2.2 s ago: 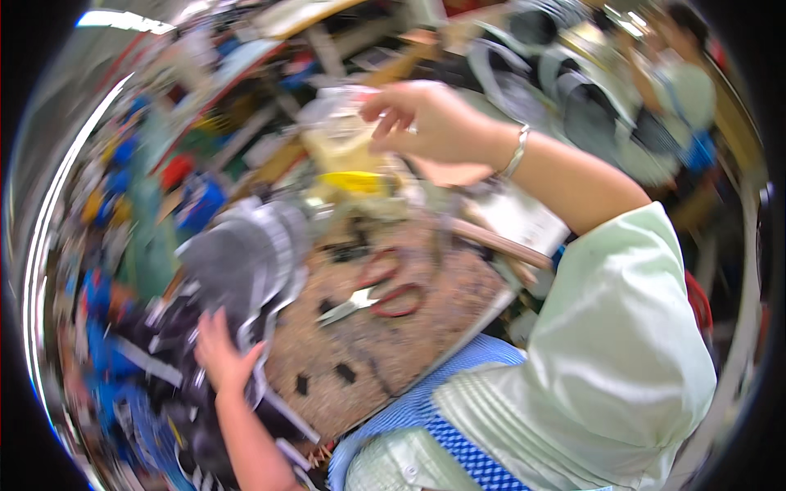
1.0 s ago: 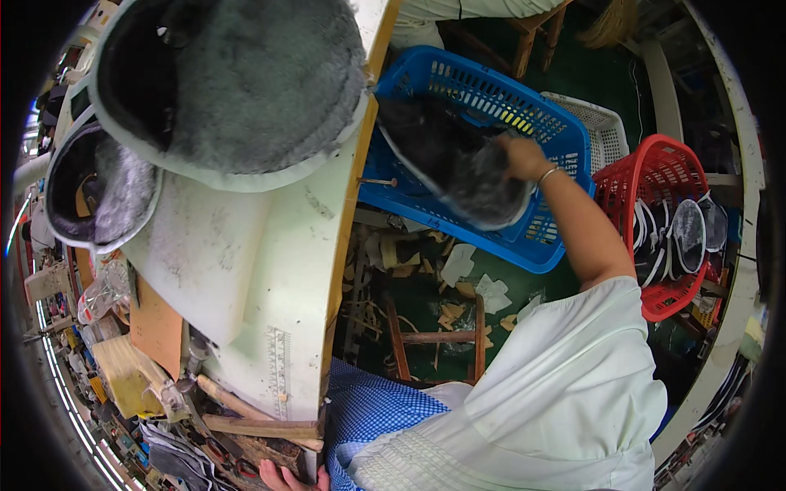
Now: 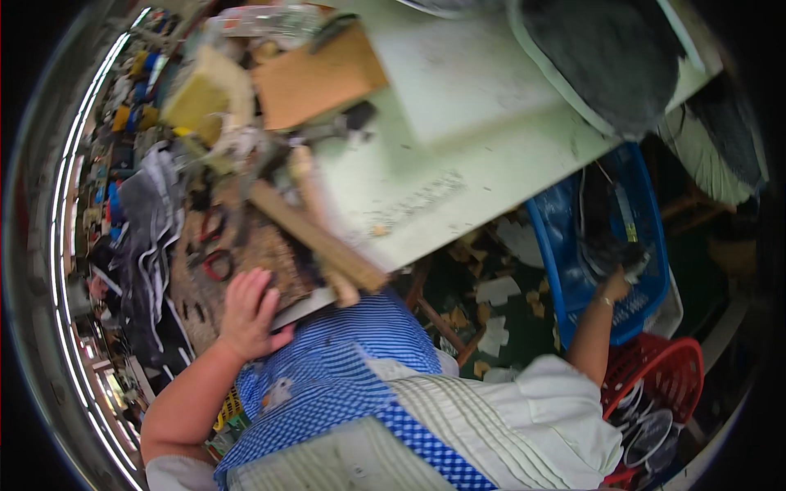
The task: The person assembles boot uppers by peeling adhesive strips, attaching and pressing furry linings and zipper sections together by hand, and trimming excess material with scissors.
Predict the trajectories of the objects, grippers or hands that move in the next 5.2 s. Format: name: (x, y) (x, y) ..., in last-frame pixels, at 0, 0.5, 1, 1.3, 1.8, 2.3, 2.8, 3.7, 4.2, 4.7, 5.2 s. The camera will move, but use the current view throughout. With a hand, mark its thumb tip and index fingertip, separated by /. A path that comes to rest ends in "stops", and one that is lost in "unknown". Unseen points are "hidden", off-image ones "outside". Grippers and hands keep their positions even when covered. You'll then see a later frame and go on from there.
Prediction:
stack of fur-lined boot uppers: (604, 233) hidden (72, 314) (150, 233) stops
black fur-lined boot upper: hidden hidden hidden (147, 259) (184, 330) (191, 339) (204, 332) (186, 340) (182, 342) (180, 338) (180, 336)
left hand: (291, 327)/(277, 288) (289, 354)/(270, 347) (97, 303)/(61, 306) (160, 276)/(142, 262) (196, 344)/(184, 323) (205, 372)/(196, 372) (181, 361)/(181, 360) (196, 378)/(196, 378) (185, 369)/(185, 363) (191, 360)/(190, 359) (194, 359)/(196, 359)

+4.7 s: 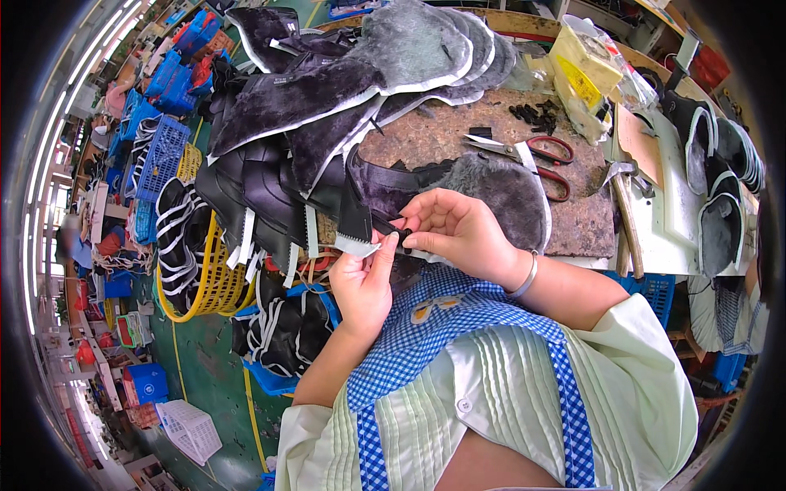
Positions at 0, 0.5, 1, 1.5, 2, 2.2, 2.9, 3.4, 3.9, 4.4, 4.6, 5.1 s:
black fur-lined boot upper: (424, 203) (421, 201) (419, 201) (430, 212) (416, 201) (414, 202) (419, 201) (416, 200) (418, 202) (418, 204) (417, 209) (393, 229)
small metal zipper slider: (405, 233) (401, 230) (393, 236) (400, 250) (394, 212) (402, 221) (398, 231) (397, 240) (396, 237) (399, 232) hidden hidden
left hand: (393, 238)/(390, 236) (391, 239)/(387, 240) (395, 248)/(392, 244) (398, 252)/(403, 246) (394, 211)/(405, 210) (406, 218)/(414, 213) (395, 232)/(401, 234) (394, 240)/(404, 237) (393, 238)/(402, 238) (395, 235)/(401, 236) (402, 237)/(403, 235) (401, 268)/(403, 266)
right hand: (412, 244)/(404, 219) (411, 248)/(406, 224) (411, 238)/(405, 222) (453, 236)/(462, 198) (473, 235)/(462, 202) (461, 233)/(453, 199) (420, 237)/(423, 231) (408, 219)/(409, 214) (403, 223)/(404, 219) (414, 235)/(411, 226) (434, 248)/(429, 232) (399, 209)/(399, 199)

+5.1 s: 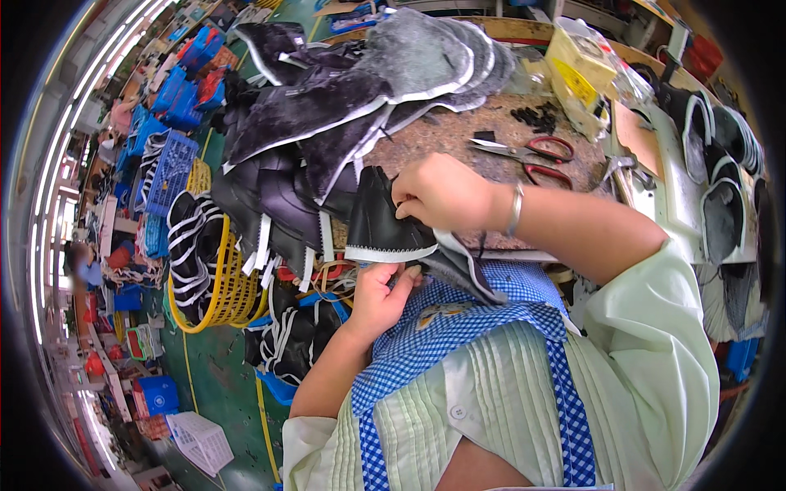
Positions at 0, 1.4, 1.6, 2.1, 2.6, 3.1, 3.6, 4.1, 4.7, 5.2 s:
black fur-lined boot upper: (405, 231) (439, 274) (444, 275) (449, 280) (452, 265) (458, 253) (458, 247) (456, 249) (438, 229) (412, 236)
small metal zipper slider: hidden (407, 251) (408, 239) (399, 229) hidden hidden hidden hidden hidden hidden
left hand: (414, 268)/(416, 267) (396, 267)/(382, 240) (406, 270)/(393, 237) (402, 244)/(400, 226) (428, 171)/(429, 191) (447, 162)/(444, 176) (470, 158)/(448, 174) (478, 168)/(460, 177) (446, 222)/(428, 173) (399, 269)/(377, 277)
right hand: (410, 211)/(410, 202) (424, 256)/(386, 190) (442, 239)/(421, 211) (427, 257)/(405, 205) (463, 220)/(447, 197) (461, 193)/(457, 176) (473, 215)/(464, 198) (465, 220)/(459, 201) (445, 246)/(449, 235) (428, 249)/(425, 240)

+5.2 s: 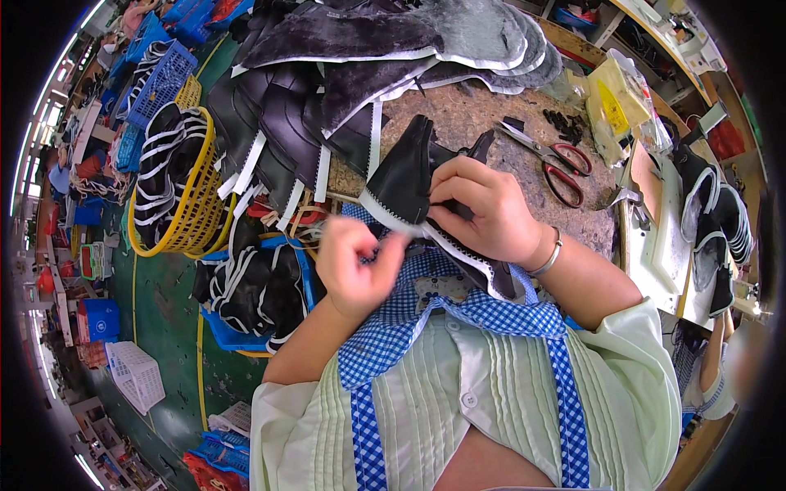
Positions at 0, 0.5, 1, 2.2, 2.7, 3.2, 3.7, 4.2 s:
black fur-lined boot upper: (427, 196) (423, 205) (430, 217) (447, 197) (451, 201) (441, 237) (469, 254) (478, 254)
small metal zipper slider: hidden hidden hidden hidden hidden (436, 167) (436, 200) (442, 198)
left hand: (404, 228)/(379, 231) (412, 238)/(412, 225) (406, 252)/(411, 242) (440, 235)/(436, 232) (452, 260)/(443, 258) (382, 315)/(399, 304) (415, 225)/(417, 198) (421, 219)/(429, 197)
right hand: (439, 215)/(441, 204) (439, 214)/(438, 203) (445, 234)/(438, 225) (467, 192)/(471, 177) (476, 187)/(483, 178) (456, 198)/(443, 183) (469, 210)/(467, 194) (469, 201)/(464, 188)

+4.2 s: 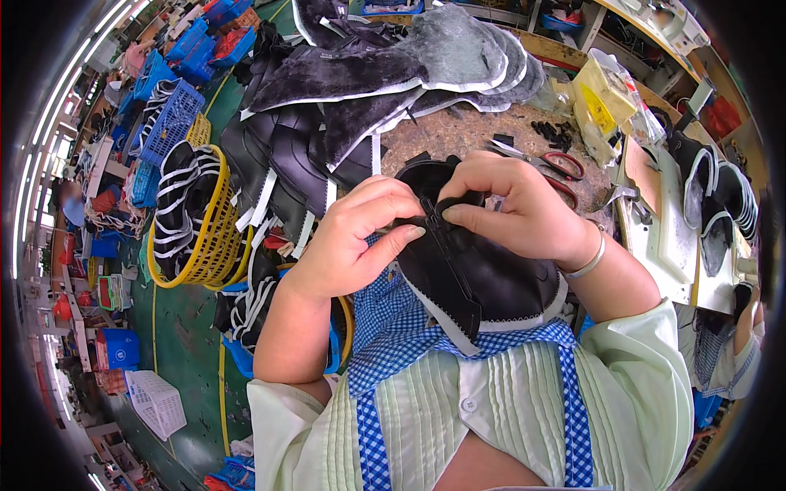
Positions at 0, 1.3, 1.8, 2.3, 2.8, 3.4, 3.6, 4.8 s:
black fur-lined boot upper: (469, 264) (475, 259) (466, 255) (377, 143) (452, 240) (465, 226) (468, 234) (465, 233)
red-handled scissors: (538, 164) (538, 164) (538, 164) (538, 164) (538, 164) (536, 171) (547, 212) (549, 212)
left hand: (416, 237)/(420, 217) (422, 226)/(429, 211) (411, 235)/(394, 149) (381, 235)/(339, 240) (441, 189)/(446, 173) (448, 233)/(472, 225) (450, 236)/(476, 231) (424, 152)/(428, 148)
right hand: (457, 217)/(451, 206) (460, 211)/(458, 197) (497, 190)/(458, 141) (510, 146)/(514, 106) (484, 223)/(484, 217) (558, 193)/(560, 167) (568, 234)/(571, 200) (560, 237)/(567, 206)

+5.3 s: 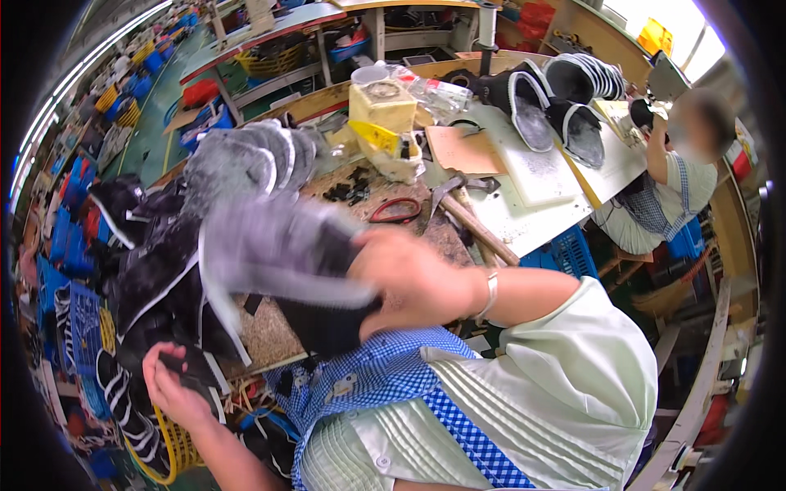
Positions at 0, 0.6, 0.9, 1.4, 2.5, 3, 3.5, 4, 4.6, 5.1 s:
black fur-lined boot upper: (301, 276) (567, 134) (558, 139) stops
black fur-lined boot upper: (203, 203) (203, 203) (184, 205) (288, 321) (295, 312) (284, 324) (279, 321) (283, 317) (289, 315) (290, 311)
small metal zipper slider: hidden hidden hidden hidden hidden hidden (273, 340) (285, 344) (286, 351) (287, 357)
left hand: (160, 357)/(171, 347) (200, 283)/(179, 252) (164, 259)/(160, 233) (289, 365)/(277, 334) (290, 351)/(288, 348) (256, 370)/(245, 379) (272, 348)/(274, 343) (280, 353)/(280, 347) (290, 356)/(293, 349) (288, 353)/(290, 345)
right hand: (381, 324)/(367, 285) (555, 99)/(557, 111) (442, 155)/(437, 146) (363, 193)/(358, 190) (324, 332)/(320, 331) (287, 345)/(282, 338) (291, 336)/(275, 323) (296, 348)/(283, 333) (283, 359)/(285, 352) (282, 350)/(282, 342)

